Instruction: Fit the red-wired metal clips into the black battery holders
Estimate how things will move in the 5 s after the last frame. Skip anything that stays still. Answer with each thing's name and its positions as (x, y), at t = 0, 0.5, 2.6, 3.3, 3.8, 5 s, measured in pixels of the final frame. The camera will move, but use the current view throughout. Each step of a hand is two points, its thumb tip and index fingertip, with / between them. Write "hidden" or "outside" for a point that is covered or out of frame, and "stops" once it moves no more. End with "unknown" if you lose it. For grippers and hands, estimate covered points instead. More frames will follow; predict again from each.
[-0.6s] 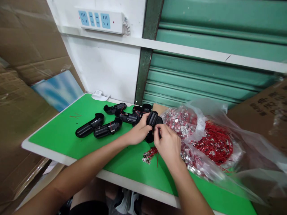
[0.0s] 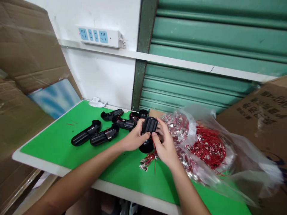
black battery holder: hidden hidden (156, 132) (155, 131) (146, 124) (151, 128)
left hand: (153, 133)/(150, 123) (152, 132)/(151, 115) (78, 214)/outside (149, 125)/(154, 142) (139, 115)/(145, 109) (153, 132)/(156, 126)
right hand: (154, 132)/(156, 118) (152, 133)/(156, 118) (154, 141)/(156, 139) (166, 132)/(171, 136) (155, 130)/(152, 125) (155, 132)/(150, 131)

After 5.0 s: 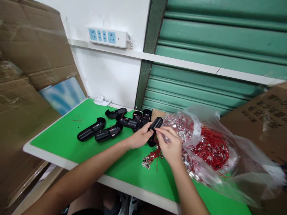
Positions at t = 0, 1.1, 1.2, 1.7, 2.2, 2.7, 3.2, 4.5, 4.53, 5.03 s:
left hand: (156, 131)/(159, 125) (153, 133)/(159, 126) (153, 132)/(158, 126) (152, 133)/(158, 122) (152, 132)/(159, 125) (153, 131)/(157, 127) (154, 131)/(156, 129) stops
right hand: (159, 131)/(154, 130) (157, 132)/(161, 123) (157, 132)/(161, 124) (157, 132)/(157, 127) (157, 133)/(156, 128) (162, 130)/(166, 119) (156, 134)/(162, 119) stops

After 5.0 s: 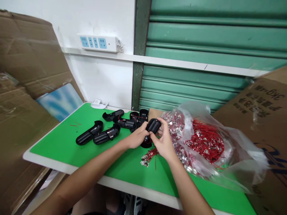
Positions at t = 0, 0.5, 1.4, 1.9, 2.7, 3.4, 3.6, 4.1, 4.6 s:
black battery holder: (151, 130) (151, 131) (141, 120) (142, 126) (145, 127) (147, 130) stops
red-wired metal clip: hidden hidden hidden hidden (156, 128) (153, 128) (153, 128) (152, 129) (151, 131)
left hand: (150, 132)/(152, 129) (153, 133)/(153, 128) (140, 117)/(143, 114) (144, 122)/(146, 125) (145, 123)/(150, 129) (149, 126)/(148, 129) (150, 127)/(148, 130) (150, 127)/(147, 129) (150, 128)/(149, 131)
right hand: (151, 132)/(156, 119) (154, 128)/(157, 118) (155, 140)/(153, 142) (156, 133)/(154, 135) (158, 125)/(160, 125) (155, 128)/(154, 131) (155, 128)/(154, 131) (154, 129)/(153, 131) (153, 131)/(152, 133)

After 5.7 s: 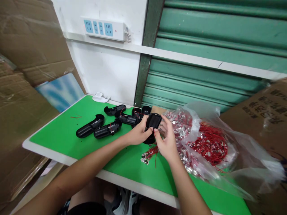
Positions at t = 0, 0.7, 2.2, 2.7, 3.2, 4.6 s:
left hand: (154, 129)/(155, 120) (154, 128)/(154, 121) (153, 128)/(153, 121) (153, 130)/(153, 121) (152, 121)/(154, 118) (155, 125)/(149, 109)
right hand: (156, 128)/(160, 115) (155, 128)/(159, 115) (155, 129)/(158, 115) (155, 128)/(158, 115) (163, 123)/(158, 119) (154, 127)/(152, 120)

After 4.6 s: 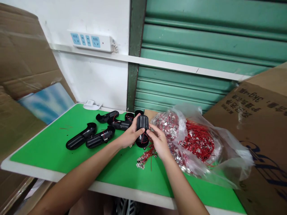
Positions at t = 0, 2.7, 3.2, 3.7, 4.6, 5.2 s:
black battery holder: (120, 125) (117, 126) (121, 118) (143, 128) (143, 130) (140, 128)
red-wired metal clip: hidden hidden hidden hidden (154, 134) (148, 138)
right hand: (146, 130)/(144, 124) (118, 129)/(118, 123) (122, 125)/(125, 116) (146, 135)/(147, 118) (148, 125)/(150, 126) (146, 127)/(144, 126)

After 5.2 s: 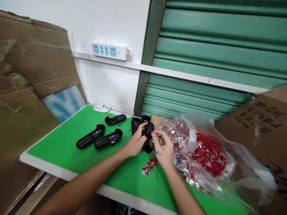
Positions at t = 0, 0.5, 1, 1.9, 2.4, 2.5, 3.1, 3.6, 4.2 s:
red-wired metal clip: (156, 145) (154, 146) (150, 138) (149, 137) hidden hidden hidden hidden hidden
left hand: (147, 136)/(148, 123) (146, 136)/(148, 123) (147, 137)/(151, 125) (147, 138)/(149, 124) (147, 138)/(152, 125) (147, 137)/(153, 124) (149, 137)/(154, 130) stops
right hand: (154, 133)/(152, 132) (152, 136)/(147, 134) (151, 137)/(152, 127) (150, 138)/(150, 132) (152, 137)/(153, 130) (154, 135)/(158, 125) (151, 138)/(155, 125) stops

